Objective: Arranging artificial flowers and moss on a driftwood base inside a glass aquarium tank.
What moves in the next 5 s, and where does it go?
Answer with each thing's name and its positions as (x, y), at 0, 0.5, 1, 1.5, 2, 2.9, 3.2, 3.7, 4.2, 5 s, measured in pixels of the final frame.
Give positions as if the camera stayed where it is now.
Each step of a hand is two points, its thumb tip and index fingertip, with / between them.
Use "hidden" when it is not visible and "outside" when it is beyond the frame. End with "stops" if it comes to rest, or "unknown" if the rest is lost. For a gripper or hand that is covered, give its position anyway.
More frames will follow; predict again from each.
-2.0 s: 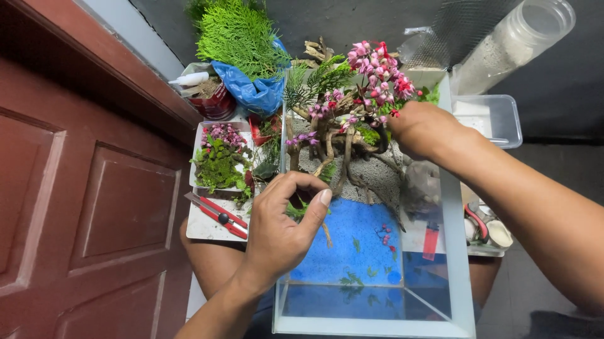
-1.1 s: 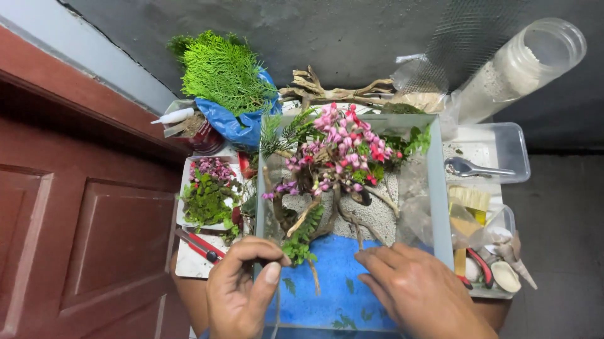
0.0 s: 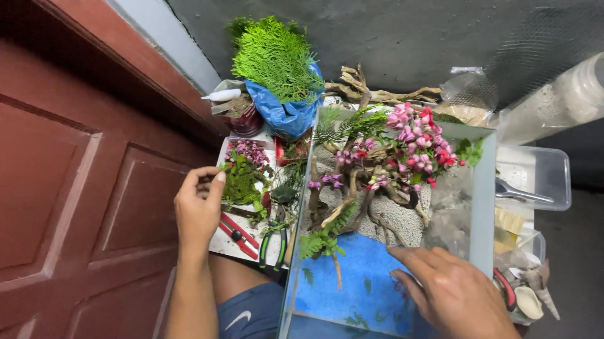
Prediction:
small green moss piece: hidden hidden (228, 167) (247, 173) (235, 173) (249, 181) (266, 205) (342, 279) (354, 274) (355, 260)
left hand: (222, 177)/(221, 173) (242, 162)/(234, 161) (238, 165)/(233, 166) (241, 175)/(240, 160) (229, 173)/(226, 162) (243, 184)/(237, 169) (256, 212)/(252, 190) (331, 286)/(335, 257) (346, 288)/(346, 250) (344, 277)/(344, 235)
right hand: (398, 280)/(390, 249) (396, 277)/(390, 245) (393, 278)/(388, 244) (392, 280)/(388, 244) (389, 281)/(387, 244) (387, 281)/(387, 243) (386, 281)/(386, 243) (361, 297)/(345, 244) (360, 278)/(359, 266) (357, 263)/(359, 258)

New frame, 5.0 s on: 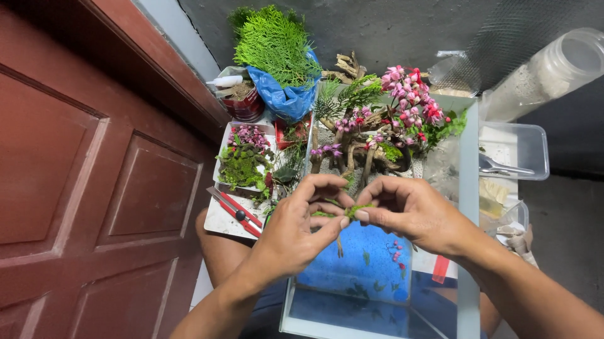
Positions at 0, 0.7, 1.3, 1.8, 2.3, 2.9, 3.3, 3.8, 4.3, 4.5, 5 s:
small green moss piece: (356, 210) (299, 177) (235, 143) hidden hidden hidden hidden hidden hidden hidden hidden
small green moss piece: hidden hidden hidden hidden hidden (314, 193) (350, 195) (360, 202) hidden hidden hidden
left hand: (346, 220)/(346, 185) (293, 184)/(288, 156) (232, 148)/(229, 136) (234, 169)/(253, 159) (236, 168)/(249, 160) (314, 205)/(306, 176) (352, 207)/(347, 174) (347, 200)/(329, 161) (341, 201)/(328, 169) (340, 202)/(329, 170) (340, 199)/(332, 172)
right hand: (357, 215)/(358, 212) (308, 186)/(295, 159) (343, 230)/(337, 208) (345, 229)/(339, 208) (348, 225)/(342, 206) (349, 209)/(341, 195) (362, 202)/(358, 193) (368, 202)/(370, 200) (346, 193)/(355, 205) (347, 191)/(349, 201) (352, 194)/(355, 207)

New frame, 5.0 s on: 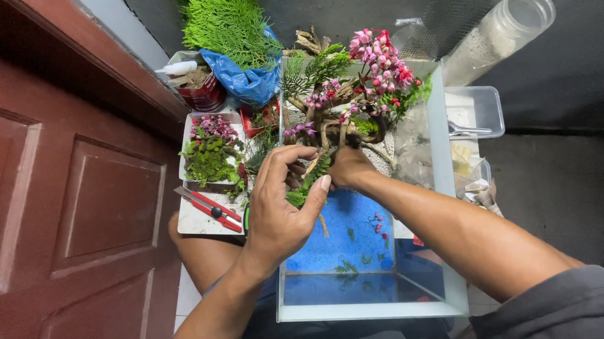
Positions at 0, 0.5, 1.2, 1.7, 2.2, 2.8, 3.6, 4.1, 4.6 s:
right hand: (330, 173)/(334, 186) (331, 173)/(340, 173) (330, 178)/(343, 182) (323, 176)/(339, 182) (320, 178)/(337, 185) (326, 176)/(332, 183) (329, 179)/(335, 184) stops

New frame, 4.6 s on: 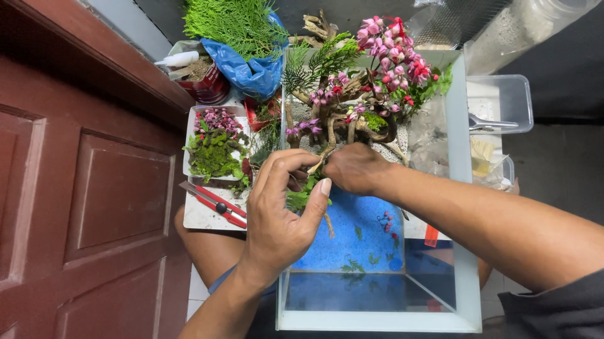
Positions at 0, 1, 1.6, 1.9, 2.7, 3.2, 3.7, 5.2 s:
left hand: (324, 181)/(317, 159) (323, 181)/(316, 161) (322, 182)/(317, 160) (321, 182)/(316, 160) (321, 183)/(316, 160) (321, 184)/(315, 162) (321, 183)/(316, 161) (211, 153)/(202, 140)
right hand: (330, 177)/(344, 183) (331, 178)/(347, 187) (332, 177)/(346, 186) (333, 178)/(349, 185) (334, 178)/(350, 186) (332, 178)/(347, 185) (330, 179)/(346, 186) (360, 196)/(371, 192)

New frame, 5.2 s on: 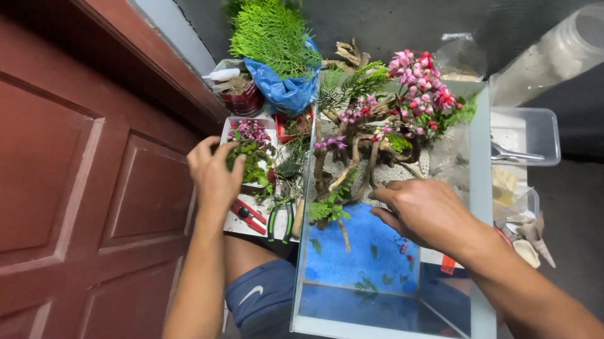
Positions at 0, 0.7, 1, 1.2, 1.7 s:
small green moss piece: hidden (237, 136) (228, 142) (237, 148) (352, 203)
left hand: (240, 158)/(234, 146) (235, 143)/(231, 141) (224, 148)/(223, 144) (229, 156)/(230, 149) (347, 212)/(345, 202)
right hand: (378, 210)/(390, 207) (380, 205)/(389, 204) (378, 206)/(388, 205) (376, 207)/(384, 205) (374, 221)/(366, 182)

